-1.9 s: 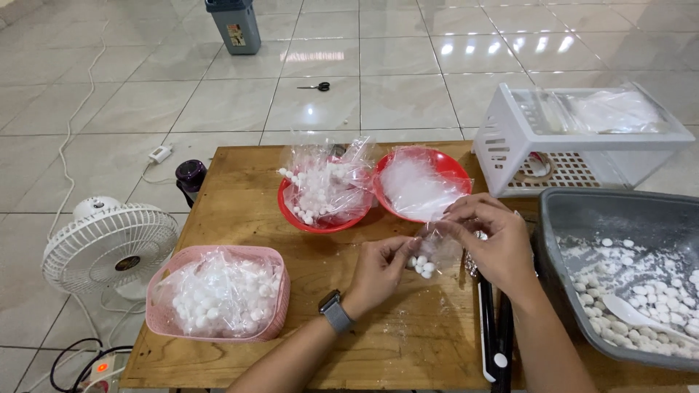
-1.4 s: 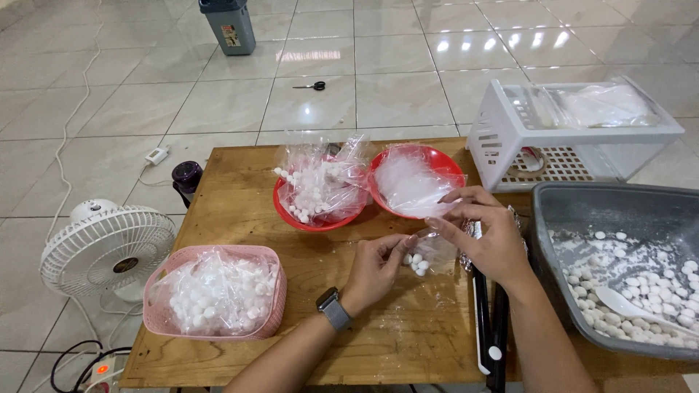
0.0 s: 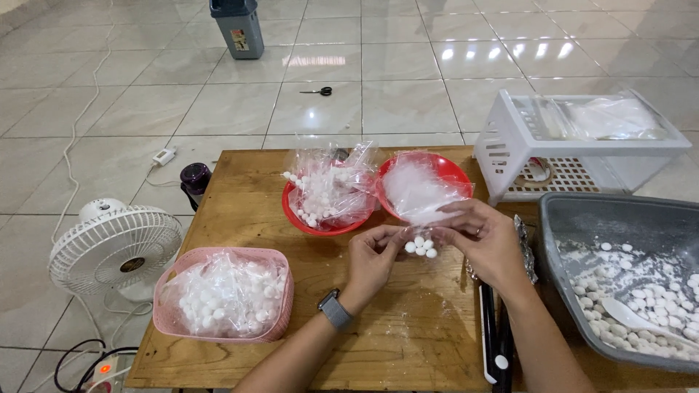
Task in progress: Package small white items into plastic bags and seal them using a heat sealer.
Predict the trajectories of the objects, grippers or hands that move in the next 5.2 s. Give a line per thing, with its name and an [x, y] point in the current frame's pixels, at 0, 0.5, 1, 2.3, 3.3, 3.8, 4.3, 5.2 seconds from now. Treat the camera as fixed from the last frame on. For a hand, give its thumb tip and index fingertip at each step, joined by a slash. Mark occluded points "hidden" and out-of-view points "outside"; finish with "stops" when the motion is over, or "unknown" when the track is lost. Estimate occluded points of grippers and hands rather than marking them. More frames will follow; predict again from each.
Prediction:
black heat sealer with foil-wrapped jaws: [499, 303] [499, 303] [499, 303] [499, 303] [528, 303] [479, 291] [481, 293] [474, 295]
small clear bag of white tablets: [422, 240] [414, 235] [419, 239] [425, 229] [432, 222] [449, 240] stops
left hand: [409, 229]/[412, 232] [438, 262]/[423, 234] [416, 227]/[412, 219] [413, 230]/[407, 222] [418, 222]/[412, 208] [439, 236]/[431, 223] stops
right hand: [436, 232]/[443, 208] [439, 222]/[445, 209] [431, 230]/[429, 211] [436, 219]/[438, 201] [525, 340]/[525, 338] [484, 310]/[477, 296] [487, 306]/[472, 309] [476, 314]/[469, 302]

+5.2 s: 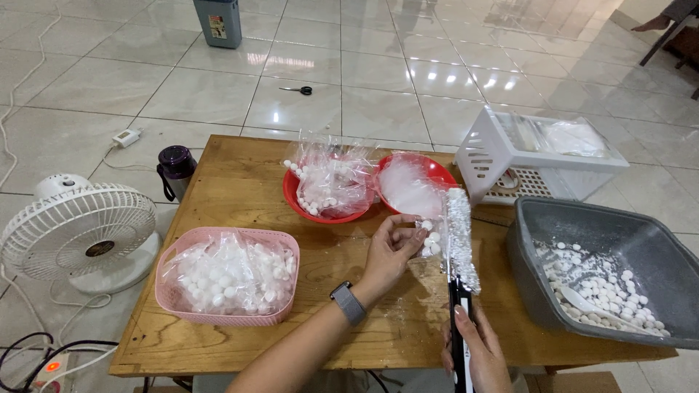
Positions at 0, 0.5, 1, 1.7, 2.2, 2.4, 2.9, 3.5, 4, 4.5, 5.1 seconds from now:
black heat sealer with foil-wrapped jaws: [460, 290] [459, 291] [459, 291] [464, 290] [463, 288] [462, 288] [480, 291] [467, 288] [469, 288] [461, 284] [481, 306]
small clear bag of white tablets: [433, 239] [433, 239] [432, 239] [434, 238] [434, 239] [434, 238] [433, 231] [236, 254] hidden hidden hidden
small clear bag of white tablets: hidden hidden hidden hidden hidden hidden hidden hidden hidden [322, 158] [417, 282]
left hand: [424, 234]/[415, 222] [422, 234]/[414, 222] [422, 235]/[413, 222] [420, 235]/[413, 221] [421, 235]/[414, 221] [421, 236]/[414, 221] [421, 232]/[412, 212] [229, 244]/[206, 215] [317, 193]/[289, 194] [329, 151]/[314, 170] [426, 268]/[399, 266]
right hand: [458, 309]/[449, 298] [456, 308]/[447, 312] [457, 308]/[449, 300] [462, 309]/[447, 304] [460, 307]/[469, 297] [459, 307]/[447, 299] [466, 309]/[470, 311] [451, 305]/[463, 311] [453, 309]/[477, 300] [444, 298]/[474, 307] [424, 280]/[423, 264]

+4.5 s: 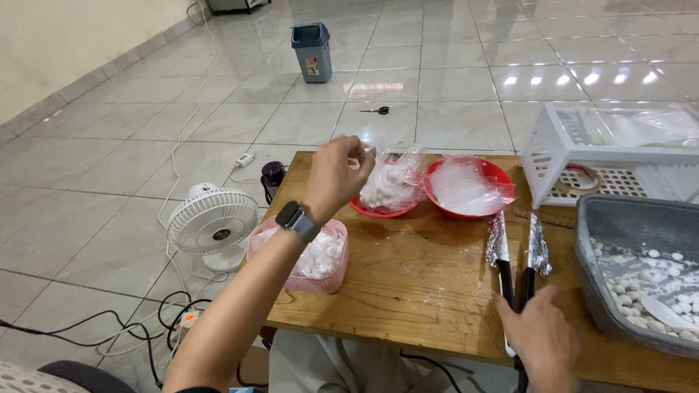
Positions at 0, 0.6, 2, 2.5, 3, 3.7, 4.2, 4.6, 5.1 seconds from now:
black heat sealer with foil-wrapped jaws: [517, 282] [513, 291] [513, 291] [513, 291] [513, 291] [513, 291] [513, 291] [513, 291] [544, 305]
small clear bag of white tablets: [368, 156] [445, 260] [448, 272] [447, 272] [446, 286] [442, 284] [446, 282] [433, 275] [420, 268]
left hand: [373, 151]/[362, 166] [449, 244]/[426, 244] [443, 277]/[434, 266] [432, 263]/[435, 260] [414, 257]/[426, 256] [425, 273]/[429, 276] [444, 293]/[440, 282] [428, 286]/[432, 283] [418, 274]/[415, 279]
right hand: [496, 294]/[534, 309] [454, 260]/[455, 246] [462, 280]/[470, 241] [453, 287]/[466, 247] [460, 284]/[459, 281] [476, 286]/[483, 280] [462, 285]/[470, 272] [500, 290]/[552, 287] [549, 329]/[557, 330]

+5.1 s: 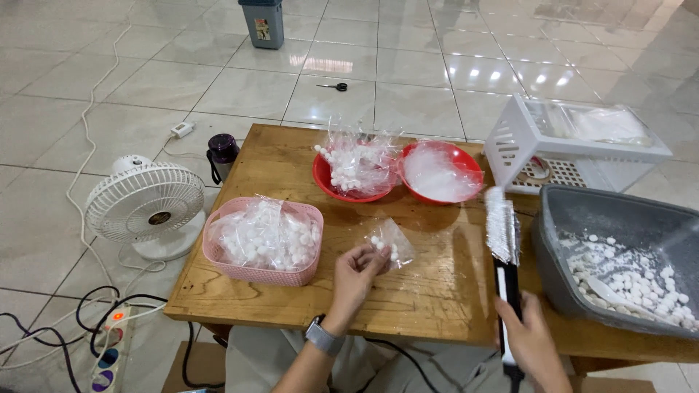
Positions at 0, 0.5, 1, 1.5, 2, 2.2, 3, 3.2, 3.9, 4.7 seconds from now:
black heat sealer with foil-wrapped jaws: [506, 275] [438, 287] [437, 289] [434, 291] [435, 291] [442, 287] [438, 294] [453, 288] [489, 281] [483, 266]
small clear bag of white tablets: [389, 243] [398, 257] [396, 259] [395, 259] [395, 258] [397, 256] [397, 254] [396, 249] [374, 240] hidden
left hand: [387, 249]/[383, 255] [395, 258]/[393, 265] [394, 260]/[393, 267] [394, 258]/[394, 263] [395, 258]/[395, 260] [394, 257]/[395, 263] [391, 255]/[393, 260] [388, 251]/[390, 259] [365, 254]/[363, 239] [347, 144]/[323, 138]
right hand: [501, 297]/[506, 298] [447, 313]/[436, 319] [446, 314]/[434, 310] [442, 318]/[429, 313] [440, 317]/[430, 314] [449, 315]/[438, 312] [444, 318]/[434, 305] [456, 315]/[446, 313] [469, 296]/[495, 294] [460, 284]/[495, 288]

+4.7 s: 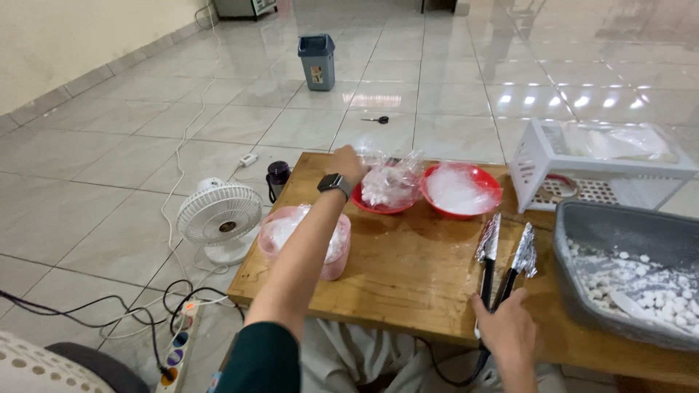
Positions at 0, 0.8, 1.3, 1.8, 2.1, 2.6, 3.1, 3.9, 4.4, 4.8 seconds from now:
black heat sealer with foil-wrapped jaws: [498, 277] [503, 291] stops
small clear bag of white tablets: hidden [412, 176] [427, 271] [428, 287] [421, 287] [419, 287] [419, 288] [416, 289] [424, 294] [424, 308]
left hand: [373, 167]/[354, 162] [411, 161]/[399, 170] [431, 251]/[408, 270] [414, 274]/[413, 264] [420, 283]/[416, 279] [419, 277]/[418, 273] [419, 279]/[418, 276] [401, 277]/[405, 278] [412, 287]/[417, 287] [415, 295]/[420, 295]
right hand: [475, 293]/[513, 300] [478, 278]/[486, 258] [426, 280]/[439, 268] [442, 279]/[431, 280] [428, 281]/[430, 271] [438, 280]/[456, 270] [425, 283]/[429, 282] [458, 267]/[455, 260] [442, 271]/[435, 269] [431, 289]/[432, 268]

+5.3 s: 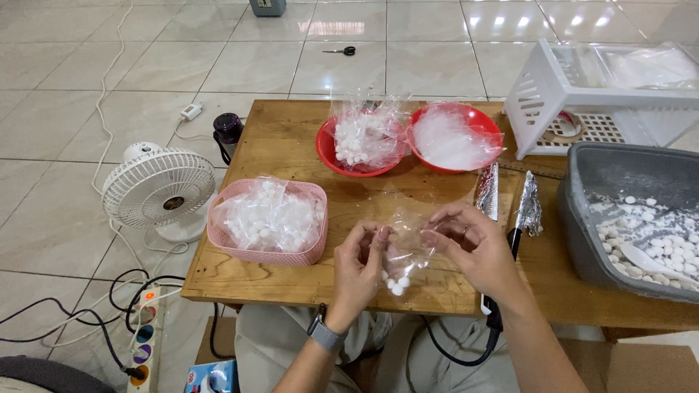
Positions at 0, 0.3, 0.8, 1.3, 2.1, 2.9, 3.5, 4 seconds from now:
black heat sealer with foil-wrapped jaws: [501, 240] [501, 240] [501, 240] [501, 240] [516, 249] [448, 269] [443, 272] [442, 274]
small clear bag of white tablets: [404, 258] [402, 254] [413, 249] [419, 250] [404, 229] [406, 237] stops
left hand: [381, 230]/[388, 234] [380, 229]/[385, 230] [399, 242]/[401, 234] [385, 232]/[408, 231] [399, 228]/[396, 229] [401, 229]/[400, 233] [402, 230]/[401, 231] [400, 230]/[397, 225]
right hand: [425, 239]/[433, 220] [432, 252]/[431, 245] [430, 247]/[437, 222] [443, 249]/[434, 251] [493, 258]/[526, 271] [457, 287]/[448, 287] [454, 284]/[442, 293] [451, 289]/[443, 300]

